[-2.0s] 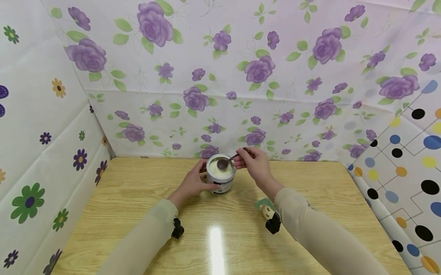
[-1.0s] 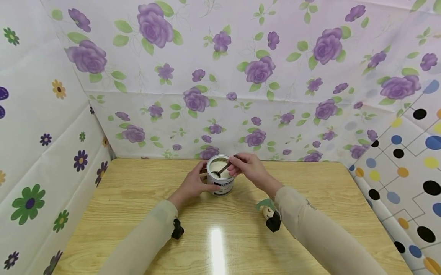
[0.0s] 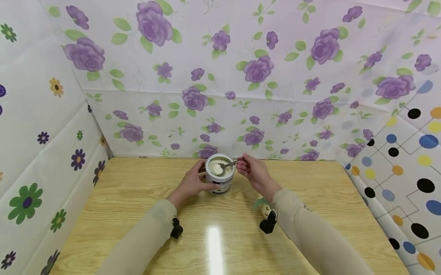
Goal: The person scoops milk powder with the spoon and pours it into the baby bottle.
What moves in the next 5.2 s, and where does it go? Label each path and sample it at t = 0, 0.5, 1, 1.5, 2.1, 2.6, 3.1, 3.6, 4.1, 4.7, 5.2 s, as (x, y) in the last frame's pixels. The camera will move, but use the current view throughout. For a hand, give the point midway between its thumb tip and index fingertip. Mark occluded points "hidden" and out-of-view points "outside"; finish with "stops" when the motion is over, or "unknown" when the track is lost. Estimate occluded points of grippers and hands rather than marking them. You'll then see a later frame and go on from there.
dark metal spoon: (228, 164) (228, 163) (228, 162) (228, 163) (228, 163) (229, 162) (235, 157) (241, 156) (258, 156) (289, 164) (298, 174)
left hand: (213, 172) (213, 172) (213, 172) (213, 172) (213, 172) (213, 173) (211, 169) (209, 165) (210, 161) (233, 166) (258, 180)
right hand: (238, 156) (239, 156) (240, 156) (241, 156) (241, 156) (242, 155) (247, 151) (255, 149) (271, 149) (301, 157) (310, 167)

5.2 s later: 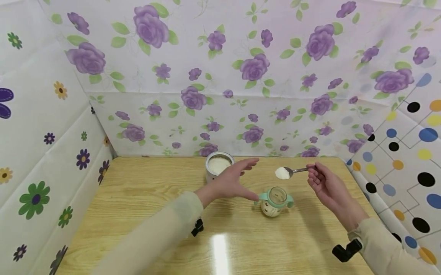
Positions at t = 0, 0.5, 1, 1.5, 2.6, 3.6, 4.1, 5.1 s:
dark metal spoon: (296, 170) (296, 181) (295, 187) (294, 188) stops
left hand: (255, 176) (265, 190) (270, 198) stops
right hand: (308, 163) (309, 173) (308, 177) (306, 178) (296, 184) (298, 184) stops

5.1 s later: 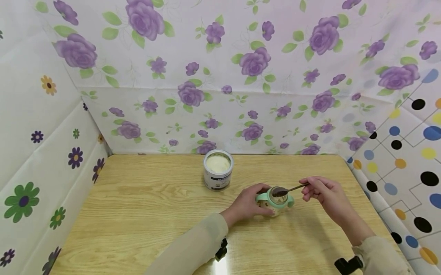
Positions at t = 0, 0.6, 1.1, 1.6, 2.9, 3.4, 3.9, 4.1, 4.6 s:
dark metal spoon: (291, 189) (296, 185) (297, 182) (295, 181) (293, 185) (276, 170) (243, 150) (235, 150) (227, 155)
left hand: (270, 199) (270, 199) (270, 194) (248, 184) (209, 165) (212, 168) stops
right hand: (300, 180) (307, 178) (311, 176) (309, 174) (305, 177) (289, 160) (253, 141) (243, 141) (232, 146)

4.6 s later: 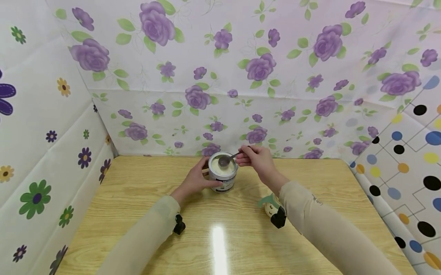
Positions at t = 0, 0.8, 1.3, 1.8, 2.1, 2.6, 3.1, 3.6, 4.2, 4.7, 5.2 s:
dark metal spoon: (232, 157) (228, 157) (224, 164) (225, 167) (228, 164) (230, 164) (230, 162) (231, 161) (231, 163) (234, 158) (243, 154)
right hand: (237, 148) (231, 150) (225, 159) (228, 159) (235, 155) (240, 156) (241, 156) (242, 155) (242, 156) (245, 152) (255, 148)

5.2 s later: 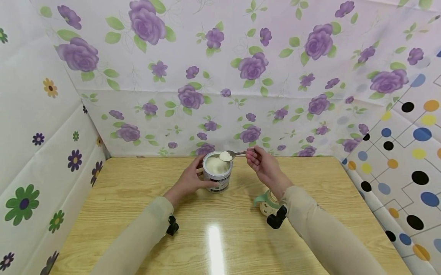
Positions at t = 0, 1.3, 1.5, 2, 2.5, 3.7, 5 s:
dark metal spoon: (237, 154) (283, 170) (290, 175) (292, 187) (293, 189) (291, 189) (289, 192)
left hand: (210, 167) (212, 159) (218, 160) (238, 168) (257, 178) (271, 199) (271, 199)
right hand: (249, 147) (294, 162) (301, 167) (304, 178) (305, 180) (303, 180) (296, 184)

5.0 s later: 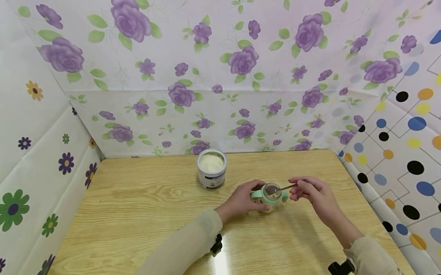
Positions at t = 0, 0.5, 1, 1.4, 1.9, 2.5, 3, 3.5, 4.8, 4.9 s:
dark metal spoon: (283, 188) (285, 189) (285, 189) (285, 185) (287, 184) (291, 180) (291, 182) (291, 183) (277, 158) (265, 151)
left hand: (266, 195) (266, 195) (266, 195) (266, 194) (266, 195) (262, 189) (242, 171) (211, 157) (207, 167) (207, 167)
right hand: (290, 180) (291, 182) (292, 182) (292, 177) (294, 175) (301, 171) (301, 173) (301, 174) (290, 149) (279, 141)

